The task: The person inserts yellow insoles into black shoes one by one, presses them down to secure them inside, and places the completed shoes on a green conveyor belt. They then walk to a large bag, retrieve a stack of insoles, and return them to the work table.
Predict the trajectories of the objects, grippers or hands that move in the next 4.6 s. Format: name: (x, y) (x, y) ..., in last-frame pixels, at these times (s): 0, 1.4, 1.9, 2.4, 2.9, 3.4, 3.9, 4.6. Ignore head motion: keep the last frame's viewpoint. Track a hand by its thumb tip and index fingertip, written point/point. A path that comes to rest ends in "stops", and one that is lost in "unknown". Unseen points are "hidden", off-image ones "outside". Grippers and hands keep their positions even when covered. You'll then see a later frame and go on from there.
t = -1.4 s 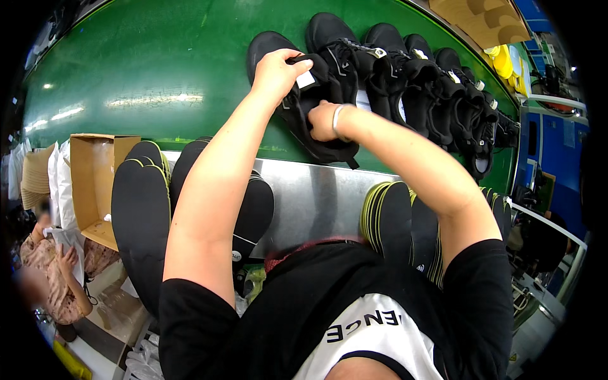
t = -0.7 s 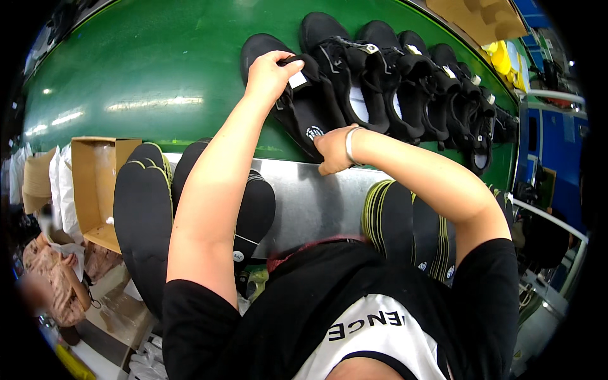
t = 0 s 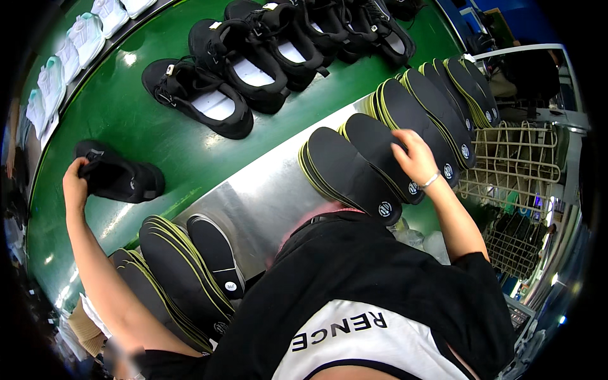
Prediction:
black shoe: (119, 174) (93, 196) stops
black shoe: (199, 98) (210, 118) (205, 120) (193, 120) (200, 121) (199, 121) (204, 124) (212, 124)
black and yellow insole: (382, 157) (357, 132) (330, 112) (339, 110) (296, 109) (228, 119) (230, 125) (226, 128)
left hand: (83, 176)/(86, 165) (186, 96)/(188, 90) (185, 98)/(185, 90) (216, 93)/(217, 83) (188, 97)/(179, 87) (186, 100)/(181, 96) (185, 102)/(180, 98) (196, 104)/(189, 101)
right hand: (393, 149)/(395, 134) (385, 148)/(375, 159) (333, 106)/(332, 125) (350, 106)/(344, 125) (278, 127)/(265, 115) (237, 147)/(234, 128) (245, 135)/(247, 129) (248, 133)/(238, 123)

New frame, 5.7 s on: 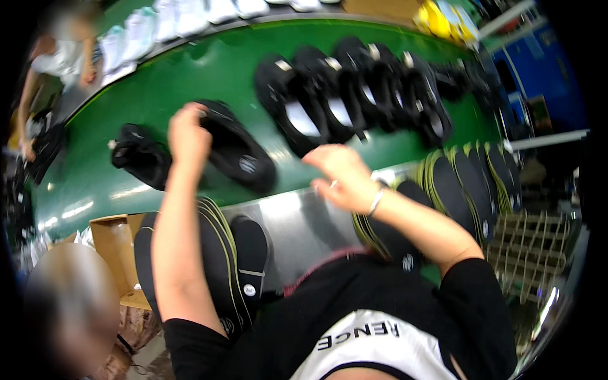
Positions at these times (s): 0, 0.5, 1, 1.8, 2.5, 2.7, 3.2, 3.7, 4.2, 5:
black shoe: (233, 145) (185, 141) stops
black shoe: (290, 104) (294, 104) (295, 108) (287, 137) (284, 138) stops
black and yellow insole: (236, 150) (190, 153) stops
black and yellow insole: (388, 233) (388, 219) (402, 209) (353, 137) (360, 138) (354, 146) (320, 149) (316, 148) (311, 151) (299, 144)
left hand: (194, 124)/(203, 107) (294, 103)/(270, 90) (253, 80)/(250, 75) (277, 106)/(273, 109) (272, 106)/(273, 113) (273, 108)/(276, 115) (271, 109)/(275, 115) (271, 108)/(275, 111) (268, 106)/(270, 111) (266, 104)/(267, 111)
right hand: (317, 183)/(309, 158) (379, 259)/(396, 235) (407, 250)/(417, 237) (373, 154)/(372, 150) (393, 143)/(400, 141) (385, 162)/(386, 157) (348, 163)/(353, 159) (341, 162)/(346, 159) (301, 149)/(304, 147) (304, 156)/(307, 156)

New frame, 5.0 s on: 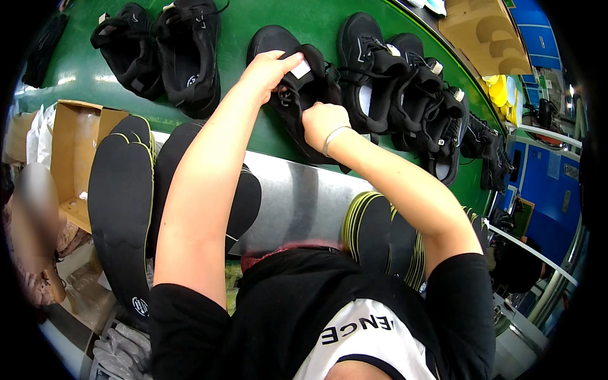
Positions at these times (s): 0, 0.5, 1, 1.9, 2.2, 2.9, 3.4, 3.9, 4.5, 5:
black shoe: (296, 93) (292, 95) (293, 95) (222, 60) stops
black shoe: (368, 73) (368, 73) (368, 73) (368, 73) (352, 66) (356, 81) (358, 107) (374, 120) (358, 113) (357, 110)
black shoe: (449, 133) (449, 133) (449, 133) (443, 130) (441, 157) (464, 137) stops
black and yellow insole: (312, 109) (301, 104) (303, 117) hidden hidden hidden (224, 79) stops
black and yellow insole: hidden hidden hidden (392, 244) (392, 244) (392, 244) (392, 237) (396, 240) (424, 247) (401, 174)
left hand: (301, 52)/(296, 58) (300, 54)/(295, 59) (296, 53)/(291, 58) (338, 47)/(331, 12) (341, 91)/(312, 59) (342, 109)/(332, 87) (346, 141)/(329, 134) (390, 103)/(390, 77) (376, 81)/(372, 76) (373, 82)/(371, 80)
right hand: (311, 125)/(313, 125) (315, 137)/(310, 123) (324, 164)/(325, 160) (437, 160)/(452, 150) (453, 179)/(452, 172) (458, 184)/(462, 176) (376, 271)/(391, 263) (383, 267)/(403, 258) (401, 271)/(429, 261) (401, 198)/(409, 190)

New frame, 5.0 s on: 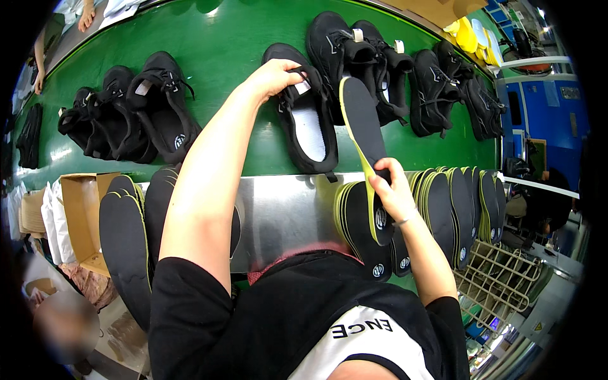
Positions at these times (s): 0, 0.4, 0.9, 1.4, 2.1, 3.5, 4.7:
black shoe: (302, 109) (302, 111) (296, 112) (292, 118) (295, 120) (270, 110) (201, 89)
black shoe: (337, 62) (337, 62) (337, 62) (337, 62) (337, 62) (337, 62) (333, 101)
black and yellow insole: (369, 157) (375, 164) (343, 156) (324, 144) (311, 131) (272, 117) (202, 101)
black and yellow insole: (366, 233) (366, 233) (366, 233) (366, 233) (366, 233) (366, 233) (379, 216)
left hand: (305, 78)/(306, 76) (302, 80)/(304, 77) (297, 81)/(292, 74) (291, 95)/(289, 87) (291, 96)/(290, 89) (240, 64)/(247, 50) (353, 133)/(352, 112)
right hand: (370, 182)/(379, 171) (384, 173)/(377, 179) (325, 139)/(330, 146) (320, 149)/(324, 134) (320, 146)/(319, 144) (374, 189)/(378, 167) (371, 251)/(390, 232)

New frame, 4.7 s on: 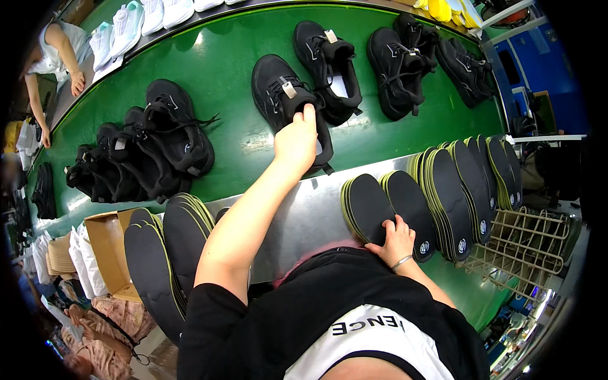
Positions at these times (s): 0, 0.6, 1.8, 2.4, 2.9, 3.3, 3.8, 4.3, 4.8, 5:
black shoe: (290, 109) (288, 111) (283, 121) (279, 121) (278, 126) stops
black and yellow insole: (372, 211) (363, 176) (343, 146) (322, 154) (310, 145) (296, 139) (291, 134) (292, 141) stops
left hand: (316, 135)/(309, 115) (298, 105)/(295, 81) (276, 94)/(278, 93) (279, 94)/(272, 93) (269, 96)/(264, 97) (270, 98)/(268, 98) (271, 102)/(270, 99) (271, 109)/(271, 101) (268, 117)/(272, 104) (270, 118)/(273, 104)
right hand: (370, 247)/(386, 225) (377, 198)/(378, 188) (356, 164)/(361, 159) (306, 141)/(308, 140) (322, 171)/(332, 155) (299, 148)/(300, 146) (300, 152)/(298, 146) (306, 168)/(313, 164) (311, 177)/(316, 166) (313, 174)/(317, 169)

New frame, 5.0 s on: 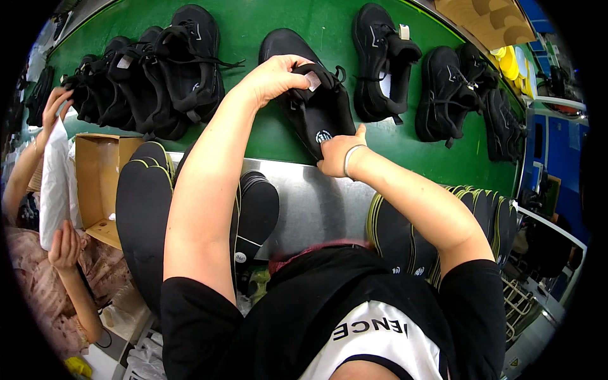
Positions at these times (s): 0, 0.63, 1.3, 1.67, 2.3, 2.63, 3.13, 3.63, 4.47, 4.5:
black shoe: (311, 97) (308, 99) (307, 101) (291, 99) (222, 65) stops
black shoe: (384, 64) (384, 64) (384, 64) (384, 64) (384, 64) (370, 80) (358, 67) (343, 69) (345, 96) (341, 96)
black and yellow insole: (319, 119) (312, 121) (314, 123) (295, 119) (250, 91) (225, 77) stops
black and yellow insole: hidden hidden hidden hidden (409, 227) (420, 228) (378, 144) (413, 169) (378, 165) (370, 162)
left hand: (309, 86)/(317, 72) (310, 81)/(314, 65) (308, 84)/(310, 63) (285, 71)/(292, 53) (346, 100)/(351, 72) (363, 129)/(362, 111) (396, 139)/(393, 137) (328, 85)/(309, 49) (351, 71)/(345, 64) (348, 71)/(343, 65)
right hand: (330, 163)/(335, 158) (321, 117)/(328, 101) (314, 75)/(314, 65) (316, 91)/(322, 65) (397, 251)/(408, 243) (415, 252)/(418, 252) (375, 202)/(393, 186) (408, 183)/(407, 176) (371, 149)/(375, 154) (363, 145)/(368, 150)

